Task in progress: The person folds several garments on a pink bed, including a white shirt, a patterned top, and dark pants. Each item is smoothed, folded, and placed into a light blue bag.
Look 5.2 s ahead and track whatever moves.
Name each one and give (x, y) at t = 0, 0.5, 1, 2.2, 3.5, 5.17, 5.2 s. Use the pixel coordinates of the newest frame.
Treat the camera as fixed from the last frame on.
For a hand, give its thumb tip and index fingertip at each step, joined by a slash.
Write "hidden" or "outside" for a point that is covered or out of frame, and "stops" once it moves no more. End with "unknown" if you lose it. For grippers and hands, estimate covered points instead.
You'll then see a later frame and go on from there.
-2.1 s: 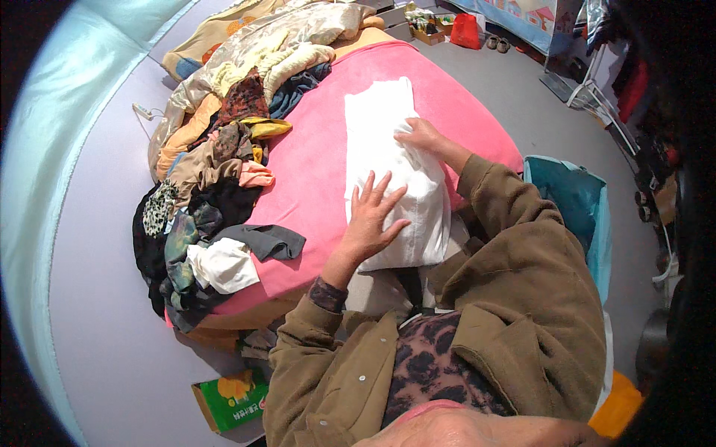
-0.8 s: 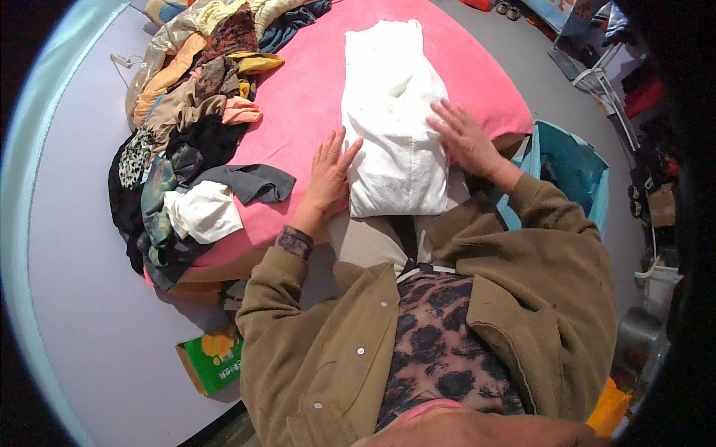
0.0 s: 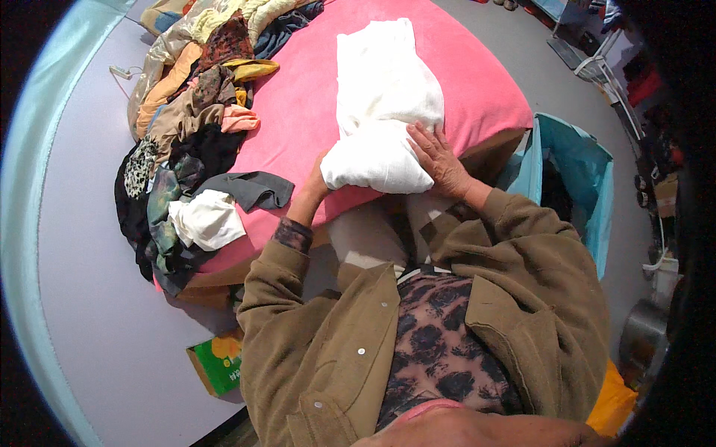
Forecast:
white textured garment: (386, 112) (392, 137) (384, 114) (384, 111) (375, 112) (413, 151) (419, 155)
left hand: (355, 166)/(354, 149) (372, 208)/(393, 185) (366, 165)/(359, 155) (372, 181)/(393, 156) (356, 135)/(350, 130) (382, 169)/(386, 157) (391, 173)/(393, 159)
right hand: (415, 170)/(406, 140) (432, 196)/(414, 177) (420, 146)/(423, 152) (415, 176)/(402, 130) (403, 109)/(405, 106) (446, 172)/(415, 155) (448, 176)/(416, 164)

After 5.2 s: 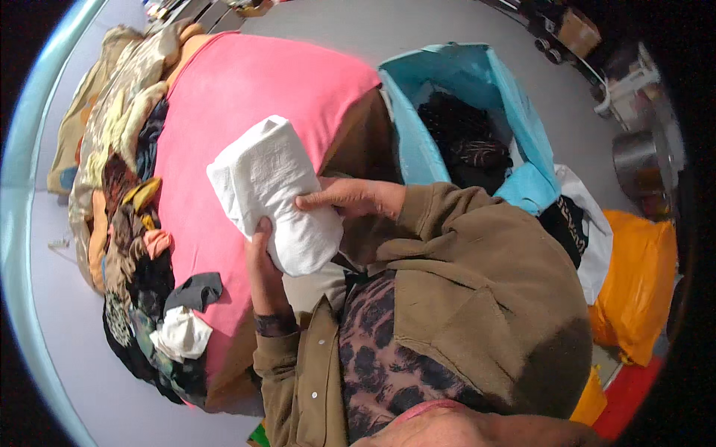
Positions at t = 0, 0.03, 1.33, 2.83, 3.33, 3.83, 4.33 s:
white textured garment: (274, 192) (280, 192) (456, 148) hidden hidden hidden hidden
white short-sleeved T-shirt: (180, 333) (180, 333) (180, 333) (180, 333) (172, 319) (228, 192) (199, 223)
left hand: (259, 225)/(263, 208) (265, 224)/(269, 206) (422, 185)/(426, 180) (227, 310)/(204, 316) (178, 309)/(177, 309) (223, 202)/(223, 200) (171, 243)/(175, 227)
right hand: (297, 197)/(282, 192) (303, 198)/(288, 198) (458, 148)/(454, 150) (249, 152)/(242, 148) (248, 148)/(246, 146) (268, 135)/(261, 124) (241, 159)/(238, 123)

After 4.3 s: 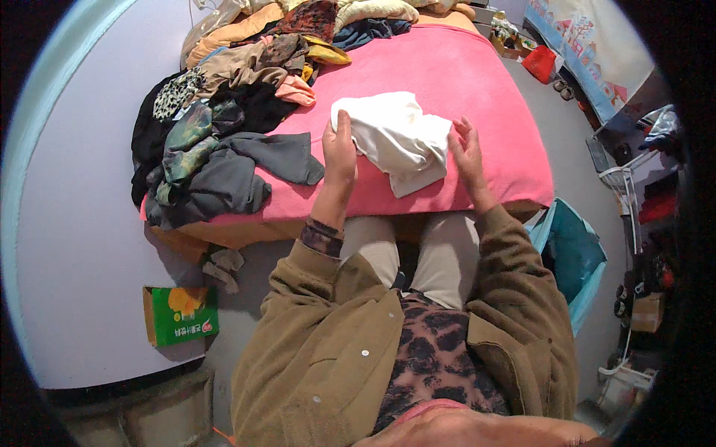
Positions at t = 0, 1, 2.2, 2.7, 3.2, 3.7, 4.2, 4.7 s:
white short-sleeved T-shirt: (397, 136) (448, 147) (473, 145) (459, 141) (443, 32) (387, 161) (403, 176) (406, 182)
left hand: (341, 112)/(355, 108) (405, 160)/(392, 130) (451, 89)/(447, 98) (428, 74)/(428, 75) outside (302, 140)/(294, 132) (376, 124)/(378, 115) (394, 107)/(393, 105)
right hand: (443, 137)/(462, 114) (525, 176)/(521, 168) (547, 179)/(542, 171) (544, 168)/(540, 165) unknown

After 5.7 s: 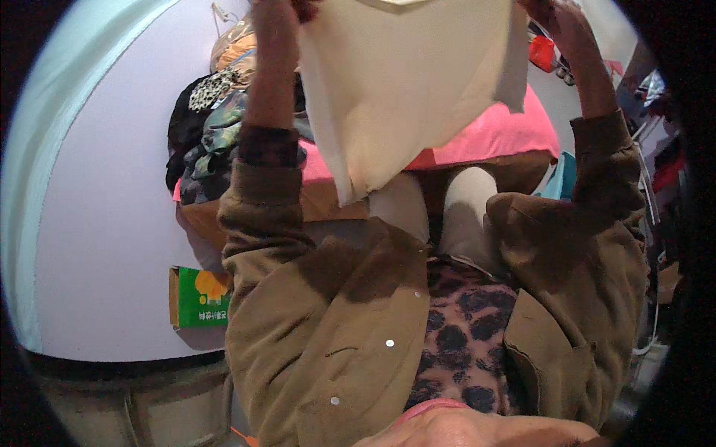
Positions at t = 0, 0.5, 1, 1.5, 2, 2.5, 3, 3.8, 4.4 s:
white short-sleeved T-shirt: (403, 78) (463, 62) (463, 71) (441, 105) (440, 128) (443, 121) (443, 126) (422, 122) (425, 120)
left hand: outside outside outside (410, 58)/(401, 30) (405, 68)/(388, 52) (404, 60)/(400, 45) (390, 70)/(386, 57) (355, 80)/(351, 84) (379, 66)/(379, 65)

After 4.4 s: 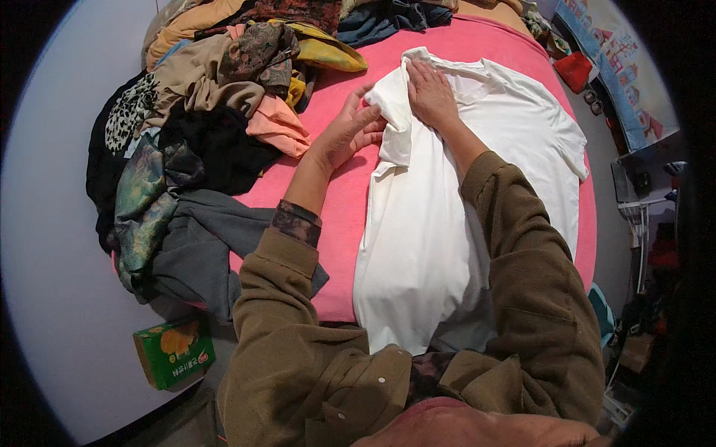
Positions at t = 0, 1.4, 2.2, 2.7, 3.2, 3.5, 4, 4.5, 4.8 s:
left hand: (382, 108)/(380, 93) (368, 107)/(370, 103) (364, 110)/(355, 105) (323, 90)/(315, 85) (339, 91)/(332, 71) (388, 133)/(381, 102) (378, 128)/(369, 98) (331, 285)/(334, 278) (364, 322)/(362, 311)
right hand: (409, 82)/(410, 63) (408, 82)/(413, 63) (409, 81)/(413, 63) (410, 82)/(413, 63) (408, 82)/(412, 63) (402, 87)/(409, 63) (582, 184)/(590, 176) (541, 288)/(532, 288) (509, 317)/(504, 306)

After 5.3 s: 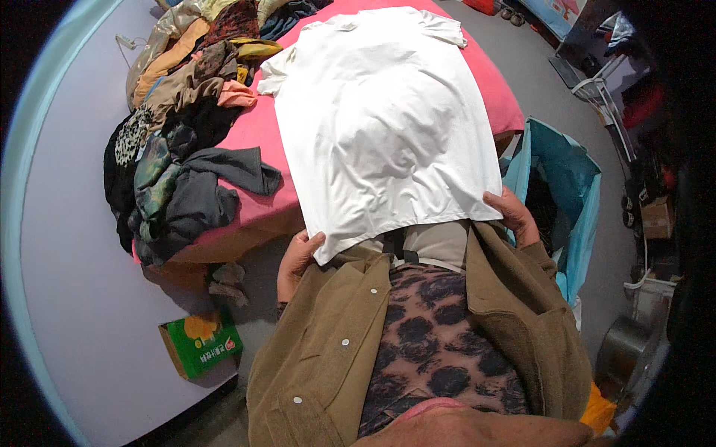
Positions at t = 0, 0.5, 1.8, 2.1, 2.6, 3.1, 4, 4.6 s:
white short-sleeved T-shirt: (383, 125) (389, 145) (372, 86) (371, 77) (374, 85) (401, 73) (394, 66) (402, 107)
left hand: (321, 233)/(325, 228) (255, 245)/(280, 226) (279, 124)/(285, 127) (279, 101)/(286, 100) (276, 79)/(285, 84) (363, 8)/(364, 9) (379, 94)/(362, 84) (361, 146)/(361, 130)
right hand: (485, 190)/(478, 186) (550, 188)/(525, 170) (409, 125)/(407, 89) (303, 143)/(295, 104) (309, 121)/(294, 114) (406, 70)/(402, 57) (471, 80)/(484, 81) (463, 132)/(446, 130)

